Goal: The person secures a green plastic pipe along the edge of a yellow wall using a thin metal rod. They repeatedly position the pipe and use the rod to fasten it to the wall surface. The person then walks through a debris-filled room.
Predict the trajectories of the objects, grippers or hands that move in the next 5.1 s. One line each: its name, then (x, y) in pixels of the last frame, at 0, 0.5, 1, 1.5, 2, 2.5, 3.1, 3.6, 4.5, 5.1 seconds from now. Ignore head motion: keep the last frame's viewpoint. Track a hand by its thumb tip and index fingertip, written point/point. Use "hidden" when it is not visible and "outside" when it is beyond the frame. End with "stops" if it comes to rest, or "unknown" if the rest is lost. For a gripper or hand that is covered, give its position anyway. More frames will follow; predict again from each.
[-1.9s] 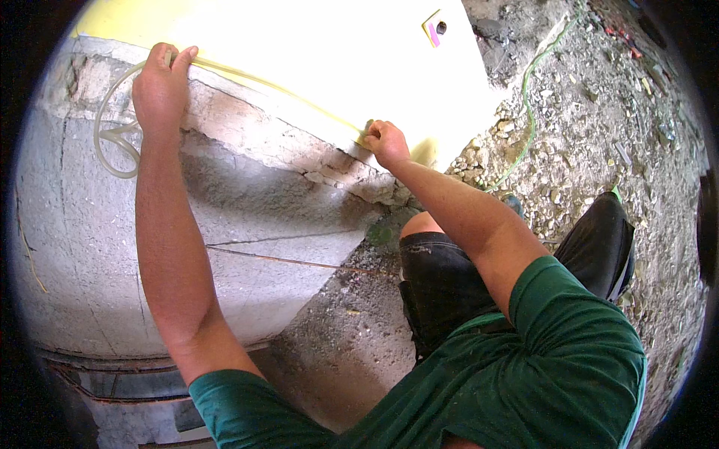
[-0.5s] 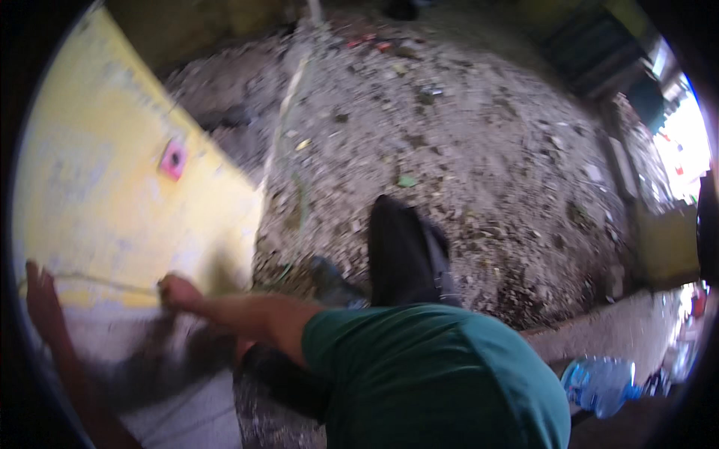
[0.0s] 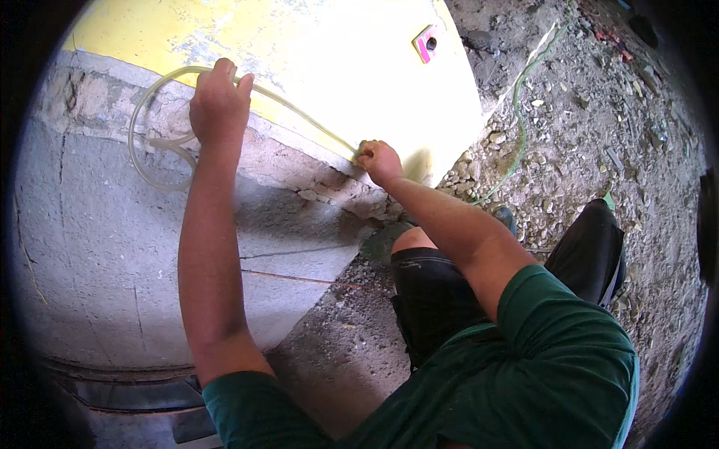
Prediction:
clear plastic hose with green liquid: (303, 116) (314, 125) (320, 137) (299, 120) (287, 102) (296, 109) (293, 125) stops
left hand: (246, 75)/(231, 67) (251, 86)/(239, 77) (235, 78)/(225, 70) (184, 68)/(174, 59) (186, 64)/(168, 59) (218, 66)/(197, 62) (215, 68)/(208, 57) (224, 68)/(218, 58) (215, 62)/(208, 54) (207, 59)/(201, 51)
right hand: (362, 158)/(364, 157) (376, 167)/(381, 158) (389, 184)/(387, 171) (381, 166)/(381, 151) (356, 158)/(359, 157) (348, 155)/(346, 149) (347, 153)/(352, 151) (341, 152)/(345, 148) stops

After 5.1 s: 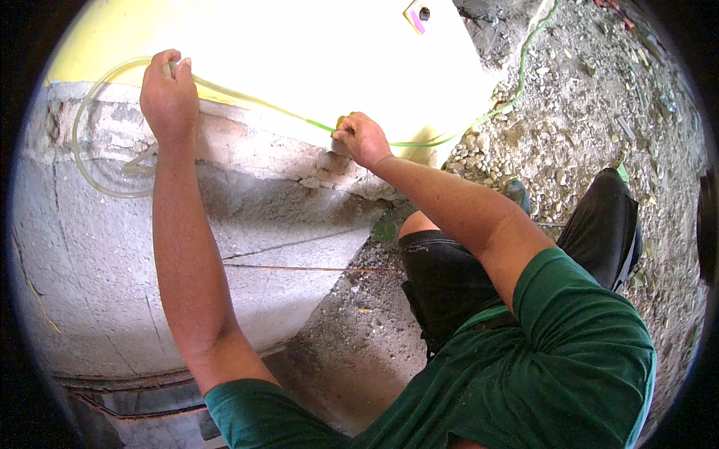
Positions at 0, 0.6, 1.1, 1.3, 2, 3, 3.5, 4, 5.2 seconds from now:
left hand: (184, 61)/(177, 54) (184, 60)/(174, 55) (179, 58)/(169, 54) (179, 61)/(169, 55) (176, 59)/(167, 54) (176, 57)/(166, 56) (176, 59)/(167, 55) (171, 59)/(159, 62) (168, 59)/(156, 63)

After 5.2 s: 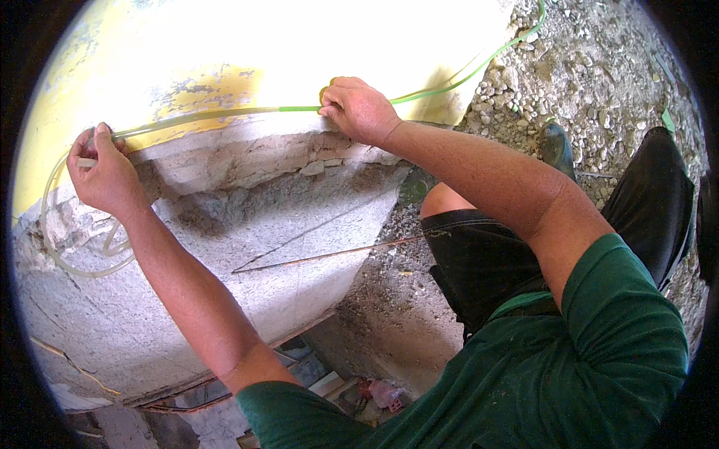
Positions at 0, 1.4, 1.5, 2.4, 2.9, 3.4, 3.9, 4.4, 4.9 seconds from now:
left hand: (102, 125)/(94, 132) (104, 126)/(96, 131) (105, 125)/(97, 131) (109, 122)/(102, 119) (113, 120)/(108, 116) (103, 119)/(96, 117) (109, 119)/(100, 118) (113, 114)/(103, 115) (111, 112)/(101, 112)
right hand: (323, 111)/(333, 107) (327, 115)/(333, 110) (327, 115)/(333, 110) (330, 109)/(335, 105) (327, 110)/(336, 105) (335, 106)/(341, 101) stops

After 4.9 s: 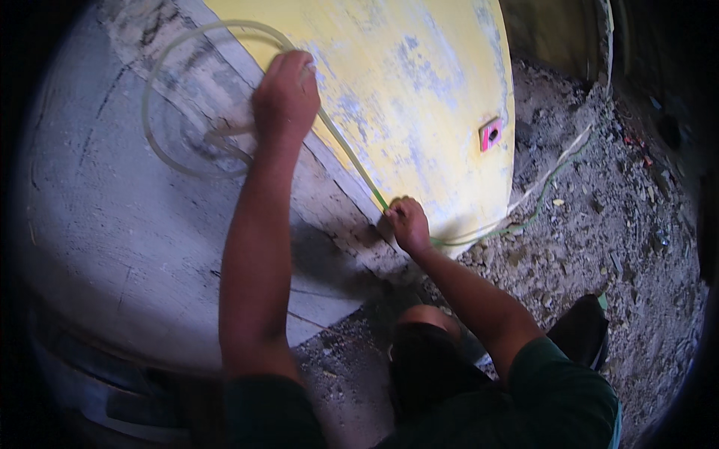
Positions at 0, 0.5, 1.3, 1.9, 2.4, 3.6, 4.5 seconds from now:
clear plastic hose with green liquid: (357, 165) (359, 168) (371, 165) (589, 192) (619, 168) hidden hidden
left hand: (311, 69)/(309, 58) (310, 66)/(307, 56) (312, 71)/(301, 64) (580, 98)/(579, 141) (625, 103)/(625, 120) unknown
right hand: (389, 213)/(394, 212) (387, 213)/(393, 212) (399, 212)/(402, 209) (578, 222)/(577, 223) (611, 199)/(609, 200) unknown

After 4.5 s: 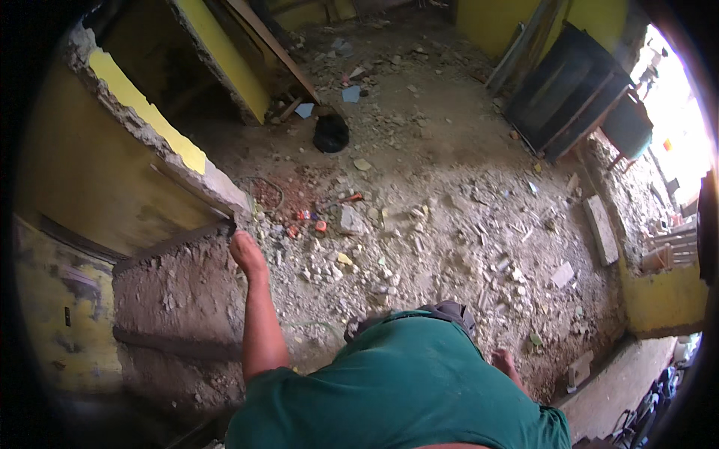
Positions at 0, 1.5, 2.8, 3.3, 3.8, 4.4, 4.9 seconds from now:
clear plastic hose with green liquid: (309, 323) (259, 123) (222, 122) (213, 112) (212, 119) (212, 128) (216, 136)
left hand: (240, 236)/(244, 244) (224, 148)/(229, 149) (195, 145)/(201, 143) (188, 123)/(197, 128) (192, 131)/(200, 131) (205, 132)/(210, 134) (212, 135)/(213, 142)
right hand: (492, 354)/(493, 353) (439, 153)/(439, 154) (322, 105)/(323, 106) (265, 98)/(266, 99) (222, 108)/(224, 111) (175, 95)/(175, 98) (164, 92)/(165, 93)

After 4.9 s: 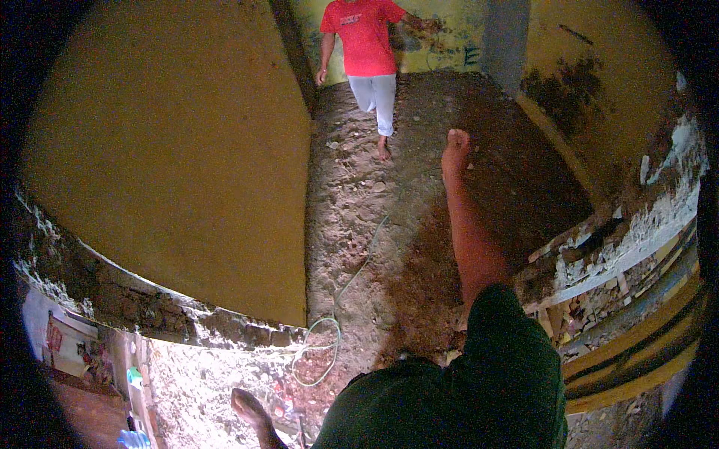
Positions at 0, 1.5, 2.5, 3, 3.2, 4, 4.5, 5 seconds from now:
clear plastic hose with green liquid: (317, 347) (275, 372) (228, 443) outside outside outside outside hidden
left hand: (236, 393)/(233, 389) (256, 419)/(268, 411) outside outside outside outside outside unknown
right hand: (450, 131)/(453, 132) (318, 306)/(322, 310) outside/(251, 448) outside outside unknown

